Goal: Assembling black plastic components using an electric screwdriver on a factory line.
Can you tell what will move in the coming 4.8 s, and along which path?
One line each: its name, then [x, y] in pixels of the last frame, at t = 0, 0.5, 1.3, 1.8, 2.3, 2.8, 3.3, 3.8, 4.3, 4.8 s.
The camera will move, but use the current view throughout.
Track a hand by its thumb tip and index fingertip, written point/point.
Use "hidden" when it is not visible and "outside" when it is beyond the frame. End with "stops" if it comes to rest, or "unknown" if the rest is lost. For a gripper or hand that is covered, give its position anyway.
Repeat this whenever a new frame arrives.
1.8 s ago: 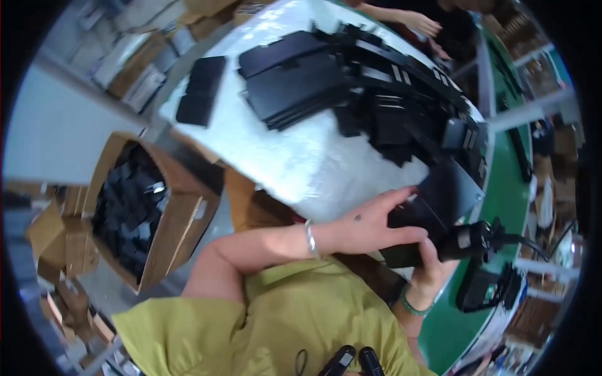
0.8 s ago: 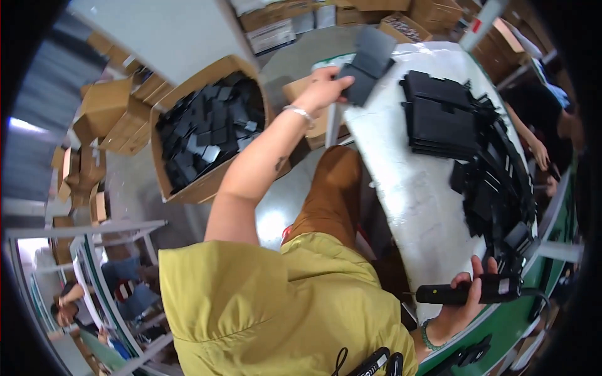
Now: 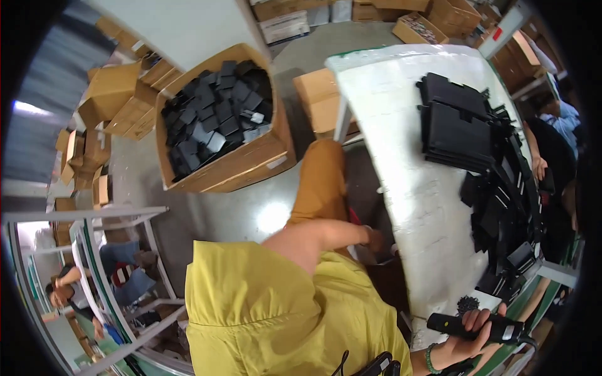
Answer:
black electric screwdriver: [478, 328] [511, 327] [463, 322] outside outside outside outside outside outside [484, 373]
left hand: [388, 253]/[385, 251] [352, 305]/[351, 304] [535, 211]/[548, 201] [523, 152]/[534, 148] [427, 271]/[464, 268] [426, 277]/[453, 269] [460, 304]/[478, 302] [456, 327]/[465, 330] [473, 317]/[476, 314] [461, 310]/[467, 310]
right hand: [490, 322]/[504, 301] [506, 334]/[518, 323] [458, 314]/[481, 290] outside outside outside [471, 372]/[478, 374] outside outside outside

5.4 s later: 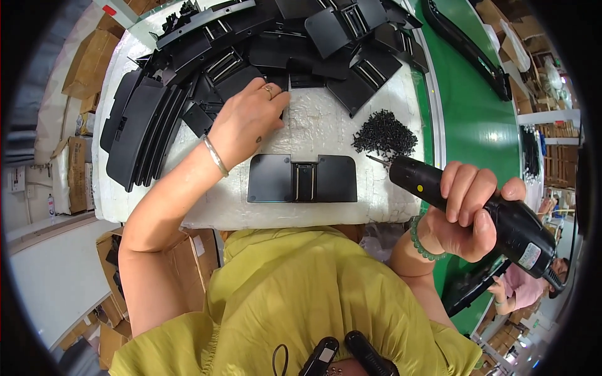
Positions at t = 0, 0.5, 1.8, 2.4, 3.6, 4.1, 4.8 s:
black electric screwdriver: [475, 209] [476, 229] [443, 215] [443, 216] [391, 210] [340, 192] [356, 164]
small black cover plate: hidden [266, 119] [304, 181] [304, 184] [305, 178] stops
left hand: [281, 122]/[282, 104] [277, 89]/[279, 78] [302, 172]/[314, 160] [298, 180]/[315, 156] [305, 175]/[303, 152] [309, 177]/[306, 156] [308, 179]/[304, 160]
right hand: [483, 224]/[512, 190] [482, 240]/[516, 206] [476, 237]/[500, 197] [472, 241]/[501, 197] [400, 242]/[444, 187] [332, 207]/[352, 155] [352, 184]/[373, 139]

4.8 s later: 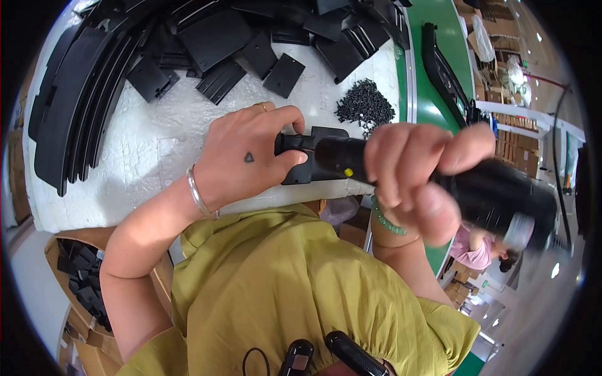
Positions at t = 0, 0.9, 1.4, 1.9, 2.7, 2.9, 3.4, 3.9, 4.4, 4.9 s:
black electric screwdriver: [437, 179] [456, 123] [479, 161] [480, 197] [410, 245] [399, 250] [372, 268] [463, 172] [423, 166] [417, 147]
black plastic panel: [297, 158] [282, 159] [282, 159] [282, 159] [283, 153] [281, 154] [282, 157] [298, 80] [346, 189] hidden
small black cover plate: [297, 158] [284, 163] [284, 163] [285, 160] [285, 154] [284, 155] [284, 157] [287, 88] [338, 200] hidden
left hand: [296, 155]/[293, 133] [312, 121]/[319, 98] [359, 112]/[360, 102] [348, 136]/[356, 131] [286, 152]/[282, 113] [287, 161]/[275, 127] [287, 162]/[277, 131] [279, 107]/[263, 52] [180, 127]/[224, 140] [37, 208]/[32, 184]
right hand: [430, 198]/[460, 160] [458, 113]/[473, 92] [501, 172]/[522, 150] [487, 222]/[512, 203] [405, 280]/[451, 251] [383, 278]/[430, 246] [335, 294]/[385, 267] [427, 172]/[437, 124] [374, 226]/[396, 148] [425, 152]/[401, 73]

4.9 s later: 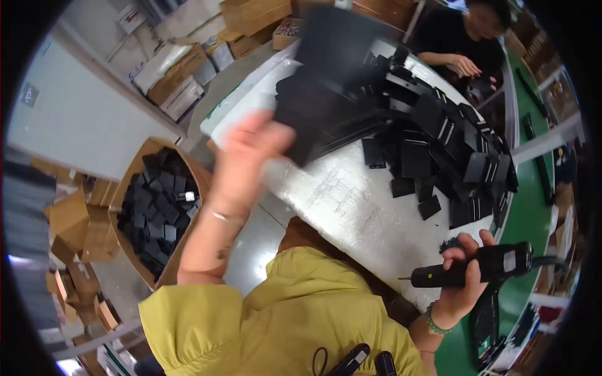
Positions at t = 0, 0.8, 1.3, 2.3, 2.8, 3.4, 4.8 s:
black electric screwdriver: [473, 267] [490, 299] [499, 266] [499, 273] [491, 310] [489, 324] [477, 288]
black plastic panel: [322, 85] [289, 110] [270, 126] stops
black plastic panel: hidden [436, 128] [420, 215] [403, 246] [403, 246] [403, 246] [398, 246]
small black cover plate: [429, 207] [429, 207] [429, 207] [429, 207] [429, 207] [449, 222] [400, 247]
left hand: [284, 135]/[288, 122] [420, 140]/[449, 121] [395, 221]/[431, 195] [432, 233]/[439, 227] [422, 263]/[435, 259] [444, 215]/[456, 212] [398, 257]/[402, 233]
right hand: [476, 263]/[482, 229] [489, 295]/[498, 274] [507, 258]/[517, 245] [508, 270]/[525, 251] [478, 332]/[503, 322] [496, 337]/[522, 322] [484, 309]/[510, 283]

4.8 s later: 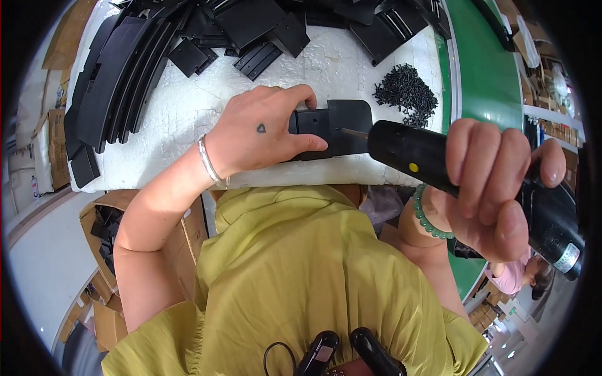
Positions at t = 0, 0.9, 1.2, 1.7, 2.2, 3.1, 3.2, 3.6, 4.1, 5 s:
black electric screwdriver: [475, 183] [415, 146] [456, 142] [493, 106] [503, 106] [511, 210] [504, 223] [471, 212] [405, 220] [497, 194]
black plastic panel: [310, 132] [317, 133] [312, 131] [319, 128] [315, 127] [315, 127] [315, 127] [315, 127] [311, 130] [306, 59]
small black cover plate: [311, 132] [312, 134] [308, 132] [316, 128] [316, 133] [316, 133] [316, 133] [316, 133] [311, 130] [299, 63]
left hand: [319, 146]/[305, 110] [321, 143]/[308, 111] [317, 149]/[311, 111] [321, 127]/[324, 84] [367, 90]/[374, 73] [381, 80]/[394, 93] [386, 82]/[400, 95] [310, 100]/[295, 74] [317, 134]/[307, 106] [317, 79]/[303, 35]
right hand: [503, 231]/[550, 170] [338, 160]/[413, 122] [335, 136]/[380, 86] [487, 85]/[499, 68] [501, 90]/[515, 68] [523, 282]/[556, 265] [511, 300]/[547, 283] [490, 272]/[538, 240] [384, 252]/[451, 211] [529, 223]/[555, 150]

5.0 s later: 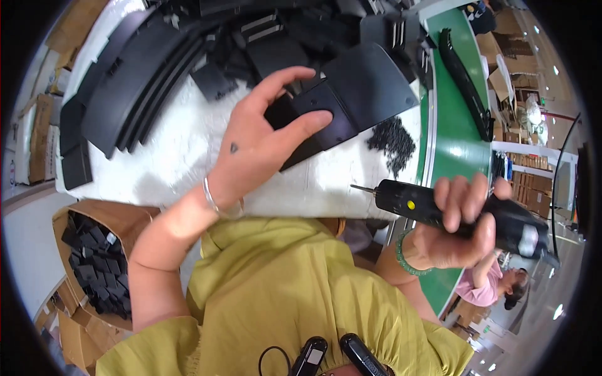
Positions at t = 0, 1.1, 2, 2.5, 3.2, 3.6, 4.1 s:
black electric screwdriver: [463, 216] [400, 154] [424, 151] [451, 189] [463, 163] [439, 104] [473, 137]
black plastic panel: [325, 111] [46, 151] hidden hidden hidden hidden hidden
black plastic panel: [377, 30] [377, 30] [377, 30] [372, 25] [300, 176] [297, 161] [297, 159]
small black cover plate: [322, 115] [46, 160] hidden hidden hidden hidden hidden
left hand: [330, 128]/[320, 87] [46, 176]/[50, 165] [39, 193]/[37, 183] [375, 17]/[354, 4] [305, 168]/[306, 152] [301, 149]/[301, 114] [356, 110]/[360, 101]
right hand: [487, 232]/[507, 182] [405, 144]/[391, 93] [409, 147]/[409, 109] [443, 184]/[444, 155] [478, 157]/[484, 134] [429, 83]/[434, 69] [480, 127]/[490, 105]

